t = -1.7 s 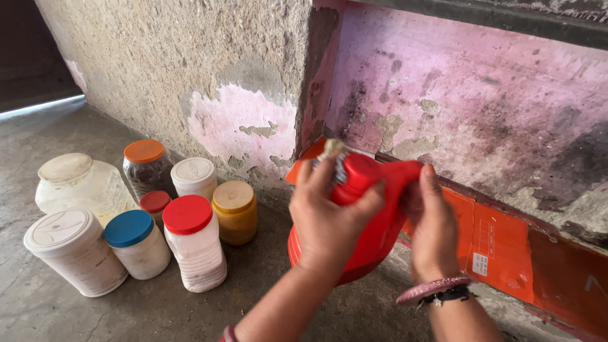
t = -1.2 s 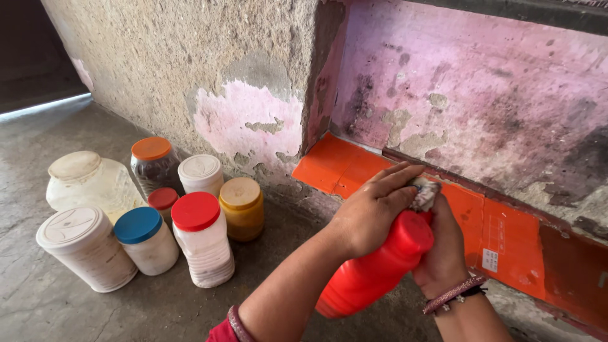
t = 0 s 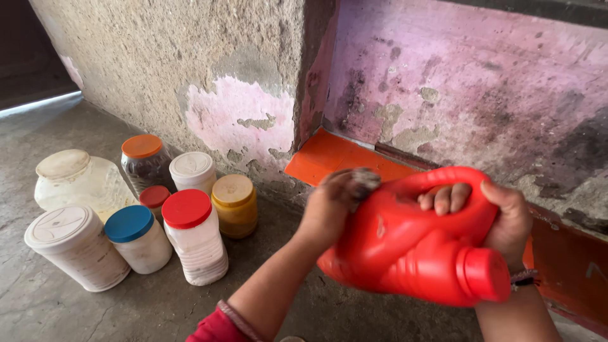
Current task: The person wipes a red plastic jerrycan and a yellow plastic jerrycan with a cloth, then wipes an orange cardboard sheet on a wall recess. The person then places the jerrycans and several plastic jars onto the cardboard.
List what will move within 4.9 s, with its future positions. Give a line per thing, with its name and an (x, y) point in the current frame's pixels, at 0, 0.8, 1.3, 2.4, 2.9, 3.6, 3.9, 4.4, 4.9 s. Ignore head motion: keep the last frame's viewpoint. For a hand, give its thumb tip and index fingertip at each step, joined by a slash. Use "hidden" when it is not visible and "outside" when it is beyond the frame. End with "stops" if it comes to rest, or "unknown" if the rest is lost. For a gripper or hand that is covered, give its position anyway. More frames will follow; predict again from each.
red plastic jerrycan: (413, 242) (401, 265) (403, 257) (435, 227) (427, 247) (392, 276) (385, 258) (389, 223) (286, 271)
dirty wiping cloth: (362, 182) (373, 192) (380, 208) (377, 206) (419, 187) (352, 193) (336, 194) (280, 190) (280, 197)
left hand: (358, 180)/(362, 172) (364, 191)/(366, 184) (393, 220)/(393, 207) (359, 218)/(362, 198) (433, 214)/(432, 189) (410, 181)/(410, 185) (330, 190)/(335, 192) (284, 207)/(289, 196) (275, 191)/(277, 194)
right hand: (490, 189)/(463, 208) (440, 199)/(422, 233) (411, 212)/(404, 226) (515, 188)/(494, 205) (489, 191)/(471, 209) (425, 230)/(414, 245) (439, 218)/(425, 238) (435, 175)/(429, 175) (325, 216)/(316, 221)

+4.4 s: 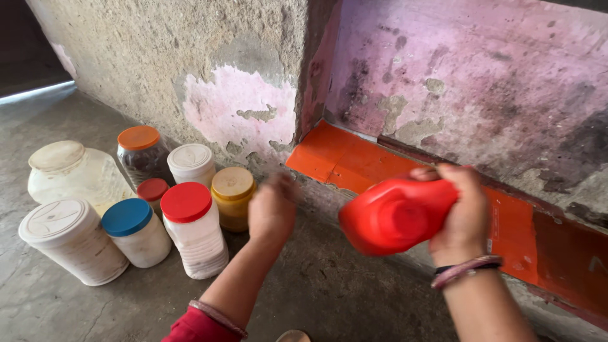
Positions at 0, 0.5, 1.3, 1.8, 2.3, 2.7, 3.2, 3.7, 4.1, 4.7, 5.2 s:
red plastic jerrycan: (394, 217) (287, 263) (266, 246) stops
yellow plastic jerrycan: hidden hidden hidden outside outside outside outside outside (576, 209) (511, 210) (490, 233)
dirty wiping cloth: (283, 182) (284, 189) (355, 184) outside outside outside outside outside outside (519, 109) (483, 67)
left hand: (287, 199)/(291, 188) (279, 183)/(280, 186) (349, 194)/(346, 178) outside outside outside outside outside (557, 255)/outside (473, 150)/(496, 119) (533, 102)/(561, 93)
right hand: (446, 168)/(439, 168) (329, 209)/(320, 214) (360, 199)/(350, 203) outside outside outside outside outside outside outside (579, 141)/(575, 141)

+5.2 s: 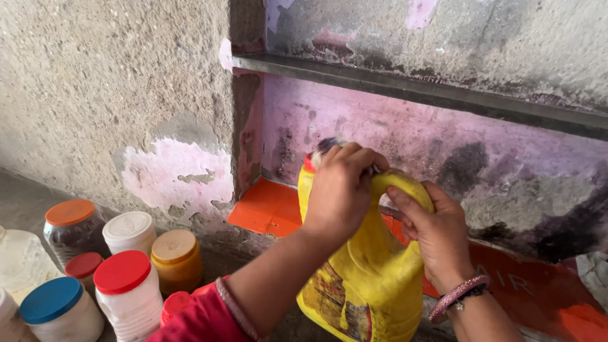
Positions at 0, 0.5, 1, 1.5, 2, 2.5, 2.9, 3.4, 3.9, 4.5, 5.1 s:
yellow plastic jerrycan: (363, 261) (354, 275) (360, 280) (334, 265) (229, 170) (55, 139) outside outside outside outside outside
dirty wiping cloth: (329, 149) (413, 190) (307, 160) (316, 172) (223, 98) (42, 49) outside outside outside outside outside
left hand: (362, 169)/(374, 163) (432, 228)/(459, 217) (350, 177)/(345, 167) (315, 204)/(329, 182) (206, 143)/(224, 118) outside/(5, 58) outside outside outside outside outside
right hand: (391, 191)/(395, 190) (395, 211)/(395, 200) (372, 216)/(378, 209) (371, 191)/(382, 191) (308, 74)/(322, 84) (108, 7)/(138, 11) (63, 31)/(98, 27) outside outside outside outside

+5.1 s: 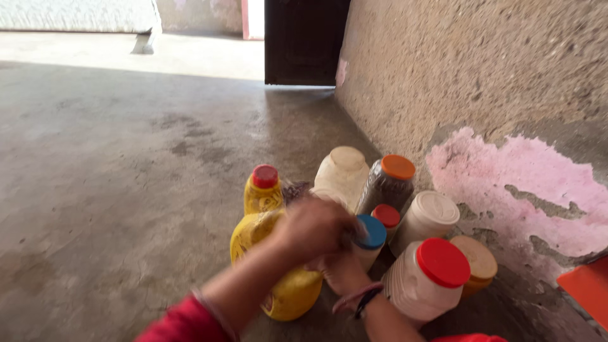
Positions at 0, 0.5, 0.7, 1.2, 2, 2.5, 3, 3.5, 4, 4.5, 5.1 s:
yellow plastic jerrycan: (271, 252) (280, 260) (274, 267) (276, 290) (294, 294) (329, 295) (324, 294) (327, 298) (316, 316) (314, 304) (310, 296)
dirty wiping cloth: (299, 193) (277, 185) (260, 190) (238, 220) (308, 260) (285, 267) (312, 236) (329, 239) (352, 238) (305, 213) (266, 262)
left hand: (338, 242)/(351, 228) (272, 179)/(265, 184) (256, 181)/(256, 192) (217, 222)/(224, 212) (309, 270)/(307, 247) (280, 264)/(281, 255) (302, 245)/(308, 239) (315, 250)/(322, 245) (349, 232)/(354, 222) (314, 233)/(315, 214) (269, 270)/(270, 274)
right hand: (311, 265)/(308, 248) (329, 245)/(341, 215) (307, 241)/(306, 197) (327, 257)/(300, 229) (316, 239)/(320, 232) (355, 246)/(368, 229) (356, 261)/(365, 230) (353, 266)/(365, 226) (328, 284)/(341, 238) (332, 267)/(341, 231) (339, 257)/(347, 230)

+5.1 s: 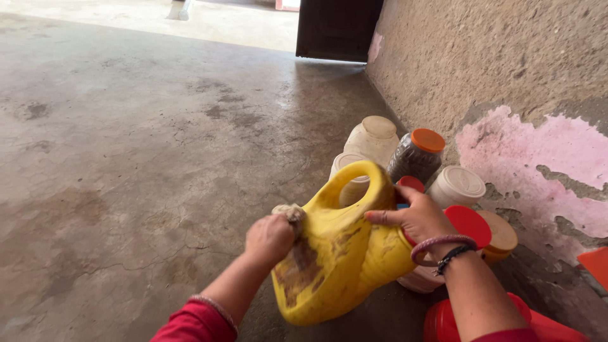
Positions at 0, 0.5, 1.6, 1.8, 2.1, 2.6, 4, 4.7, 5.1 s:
yellow plastic jerrycan: (334, 247) (341, 242) (338, 244) (336, 235) (329, 233) (322, 223) (343, 230) (332, 251) (313, 233)
dirty wiping cloth: (290, 216) (341, 216) (361, 191) (373, 297) (279, 287) (260, 229) (309, 165) (393, 166) (265, 169)
left hand: (292, 223)/(292, 228) (344, 270)/(347, 236) (346, 236)/(353, 220) (336, 314)/(348, 294) (268, 290)/(278, 280) (262, 231)/(262, 219) (305, 176)/(301, 164) (355, 161)/(357, 162) (257, 158)/(259, 155)
right hand: (369, 212)/(377, 191) (374, 203)/(382, 188) (372, 205)/(382, 191) (378, 204)/(384, 190) (374, 204)/(382, 194) (378, 184)/(373, 180) (394, 205)/(383, 203) (371, 231)/(360, 217) (325, 201)/(319, 195)

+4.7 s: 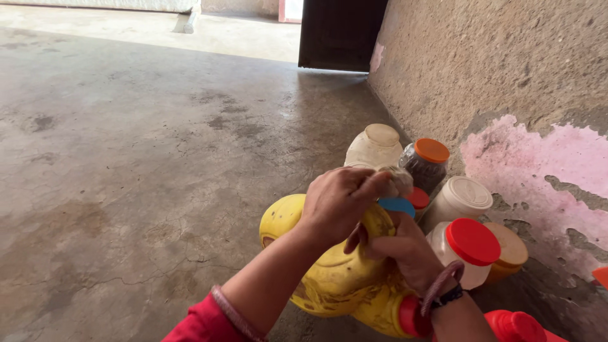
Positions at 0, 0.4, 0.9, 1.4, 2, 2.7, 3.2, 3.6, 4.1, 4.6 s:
yellow plastic jerrycan: (337, 266) (317, 248) (304, 218) (293, 197) (293, 197) (293, 197) hidden hidden hidden hidden
dirty wiping cloth: (395, 181) (269, 186) (268, 167) (372, 142) outside outside outside outside outside outside
left hand: (357, 178)/(359, 178) (261, 175)/(263, 172) (252, 153)/(262, 145) (369, 123)/(378, 111) outside outside outside outside outside outside
right hand: (374, 248)/(363, 234) (328, 219)/(322, 212) (298, 169)/(319, 144) (410, 83)/(388, 85) outside outside outside outside outside outside

